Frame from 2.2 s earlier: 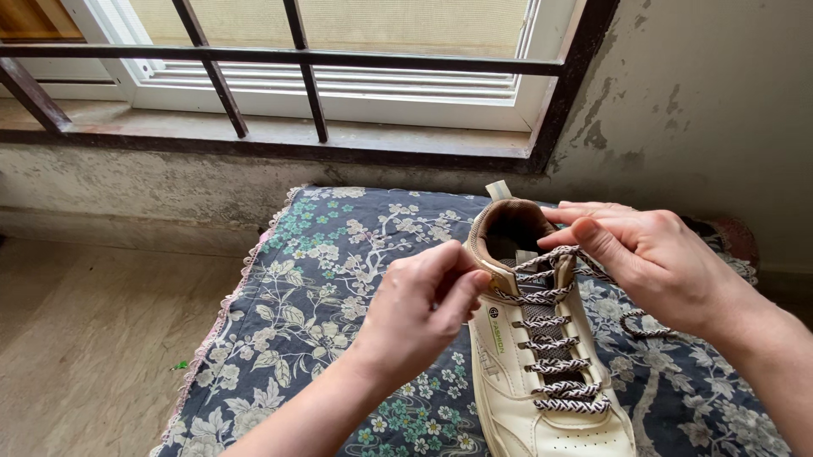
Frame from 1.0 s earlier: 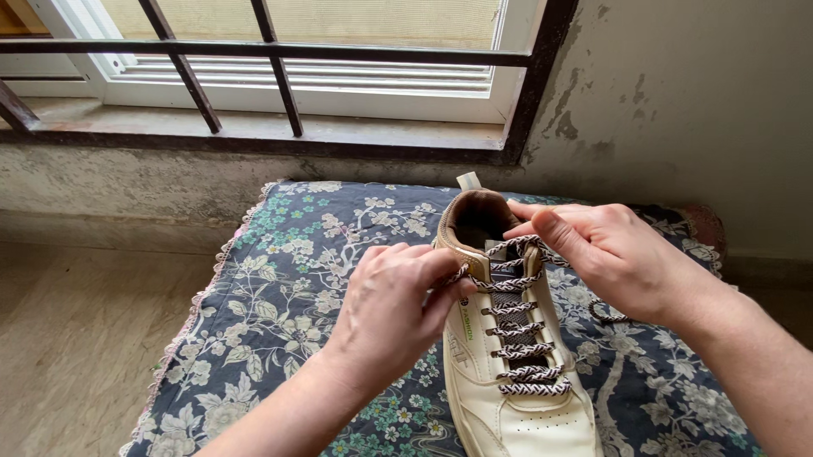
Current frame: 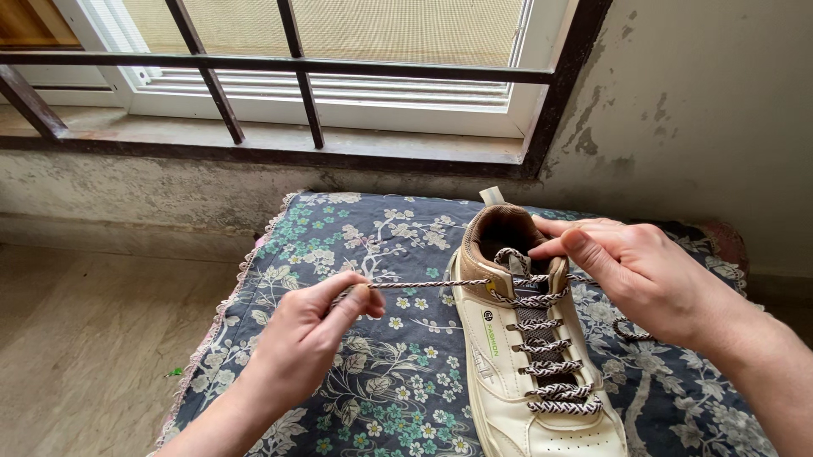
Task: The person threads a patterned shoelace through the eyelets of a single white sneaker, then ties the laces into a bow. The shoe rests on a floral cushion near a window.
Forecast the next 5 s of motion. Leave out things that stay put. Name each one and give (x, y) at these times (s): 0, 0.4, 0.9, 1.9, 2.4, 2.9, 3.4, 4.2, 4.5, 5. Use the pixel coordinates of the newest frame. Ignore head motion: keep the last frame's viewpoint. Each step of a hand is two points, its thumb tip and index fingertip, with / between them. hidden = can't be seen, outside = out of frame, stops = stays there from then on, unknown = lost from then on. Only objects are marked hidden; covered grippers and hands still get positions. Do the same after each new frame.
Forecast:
black-and-white patterned shoelace: (533, 317) (528, 320) (533, 324) (535, 324) (527, 329) (513, 326) (521, 327) (526, 324) (539, 318) (520, 384)
left hand: (369, 290)/(380, 304) (478, 293)/(455, 282) (446, 303)/(440, 322) (480, 298)/(463, 311) (519, 262)/(515, 260) (509, 255)/(509, 251) (522, 255)/(521, 233) (512, 213)/(510, 202) (464, 296)/(467, 294) (484, 350)/(477, 323)
right hand: (563, 232)/(536, 258) (562, 243)/(535, 256) (543, 258)/(530, 251) (594, 264)/(611, 273) (583, 294)/(581, 297) (581, 304)/(576, 313) (601, 297)/(590, 299) (643, 278)/(620, 266) (664, 277)/(646, 258) (584, 341)/(580, 342)

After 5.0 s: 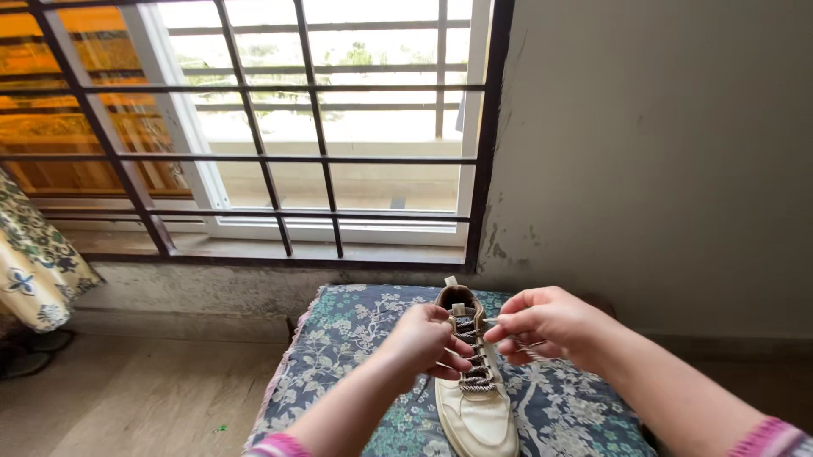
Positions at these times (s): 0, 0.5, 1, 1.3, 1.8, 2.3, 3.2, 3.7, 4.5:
black-and-white patterned shoelace: (470, 348) (465, 307) (458, 288) (451, 312) (464, 337) (472, 335) (473, 314) (474, 318) (468, 302)
left hand: (448, 329)/(447, 317) (462, 327)/(466, 327) (469, 304)/(471, 307) (451, 274)/(452, 266) (442, 224)/(459, 264) (460, 236)/(468, 262) (474, 244)/(469, 250) (456, 256)/(470, 243) (473, 232)/(476, 241)
right hand: (500, 316)/(502, 319) (481, 318)/(484, 313) (475, 298)/(483, 298) (486, 261)/(483, 262) (464, 261)/(451, 257) (465, 285)/(454, 264) (480, 219)/(478, 224) (488, 222)/(482, 231) (487, 208)/(488, 263)

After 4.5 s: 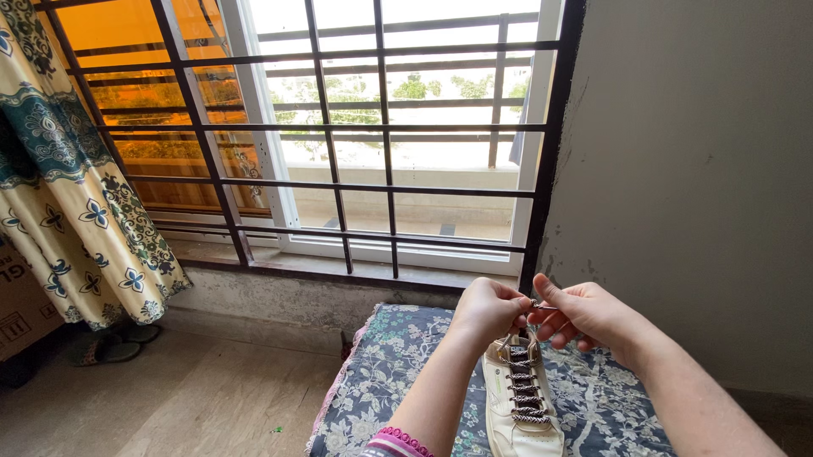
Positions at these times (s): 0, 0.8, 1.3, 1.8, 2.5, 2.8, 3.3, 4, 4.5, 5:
black-and-white patterned shoelace: (521, 355) (521, 350) (523, 370) stops
left hand: (526, 300)/(527, 307) (465, 290)/(462, 288) (423, 307)/(418, 303) (405, 316)/(398, 318) (476, 340)/(479, 362) (498, 335)/(493, 366) (496, 346)/(492, 357) (485, 331)/(489, 334) (526, 340)/(524, 344) (522, 338)/(521, 343)
right hand: (538, 282)/(538, 326) (583, 303)/(591, 330) (632, 336)/(629, 351) (638, 334)/(618, 338) (553, 349)/(555, 382) (536, 350)/(537, 374) (543, 352)/(548, 366) (547, 342)/(552, 353) (516, 332)/(522, 330) (521, 323)/(526, 330)

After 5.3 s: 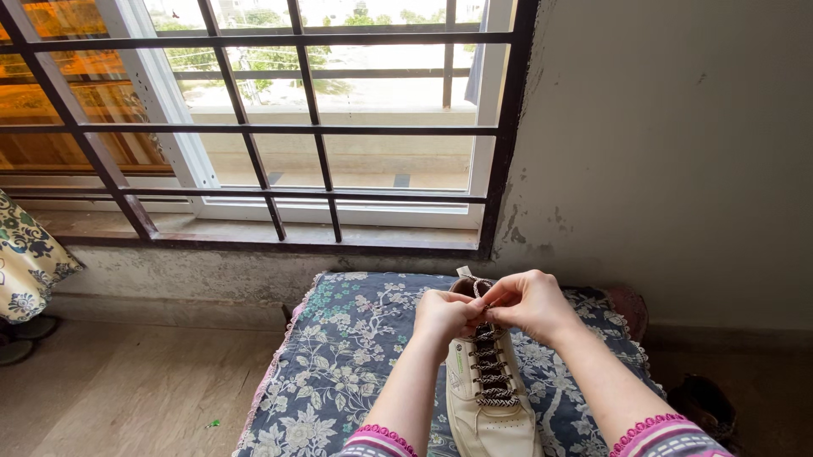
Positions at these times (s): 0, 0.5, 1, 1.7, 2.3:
left hand: (480, 301)/(482, 304) (479, 312)/(477, 304) (477, 308)/(478, 303) (487, 312)/(481, 311) (457, 322)/(454, 322)
right hand: (489, 314)/(485, 302) (485, 302)/(485, 297) (490, 314)/(488, 305) (492, 305)/(492, 306) (509, 311)/(509, 306)

